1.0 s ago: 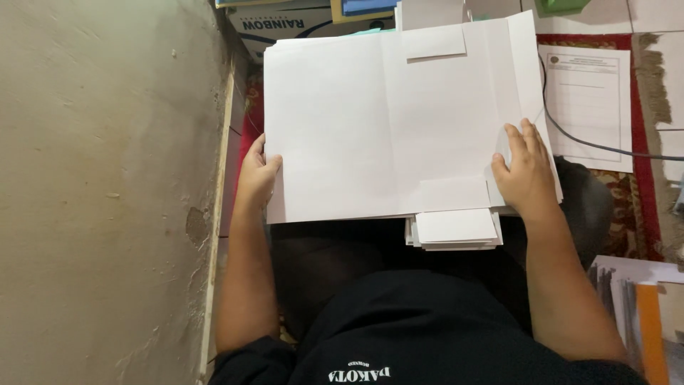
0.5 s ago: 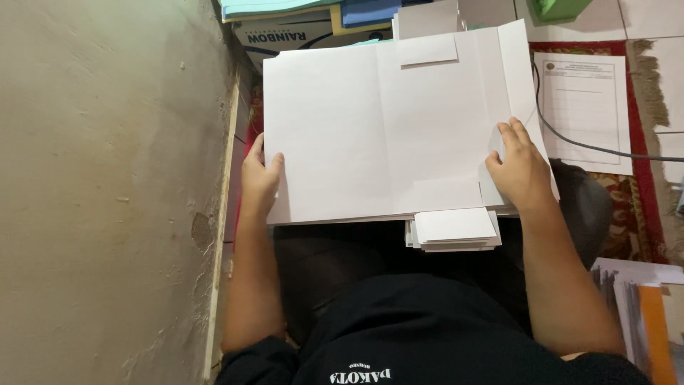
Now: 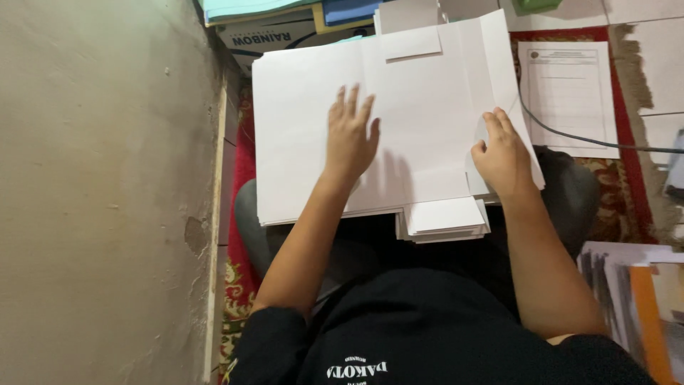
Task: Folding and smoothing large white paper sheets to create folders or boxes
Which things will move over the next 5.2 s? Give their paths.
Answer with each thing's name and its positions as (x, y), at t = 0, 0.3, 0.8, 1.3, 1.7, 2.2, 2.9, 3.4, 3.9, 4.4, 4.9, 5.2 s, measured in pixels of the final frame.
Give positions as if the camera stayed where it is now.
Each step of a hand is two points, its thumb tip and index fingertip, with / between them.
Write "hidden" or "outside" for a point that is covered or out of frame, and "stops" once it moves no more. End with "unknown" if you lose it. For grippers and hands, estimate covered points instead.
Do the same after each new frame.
left hand: (374, 123)/(369, 98) (385, 127)/(385, 104) (384, 128)/(386, 104) (391, 132)/(387, 104) (382, 122)/(374, 93) (383, 120)/(373, 91) (377, 115)/(367, 88) (377, 115)/(367, 88) (383, 120)/(376, 89) (373, 122)/(354, 88) (382, 124)/(372, 94) (376, 119)/(367, 90)
right hand: (484, 147)/(486, 117) (477, 156)/(487, 121) (508, 189)/(494, 147) (483, 117)/(489, 88) (460, 57)/(472, 24) (472, 138)/(484, 103) (448, 82)/(457, 34) (441, 220)/(434, 149) (393, 198)/(399, 150) (389, 80)/(420, 51) unknown

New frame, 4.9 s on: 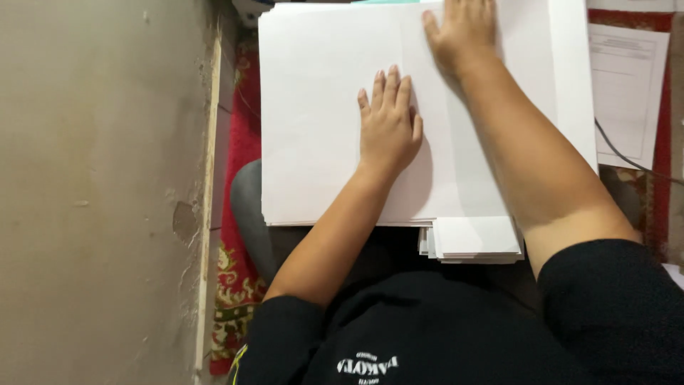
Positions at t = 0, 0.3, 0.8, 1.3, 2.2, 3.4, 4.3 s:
left hand: (414, 118)/(406, 80) (408, 112)/(401, 74) (432, 147)/(426, 109) (435, 28)/outside (435, 107)/(433, 64) (413, 102)/(417, 58) (445, 54)/(417, 6)

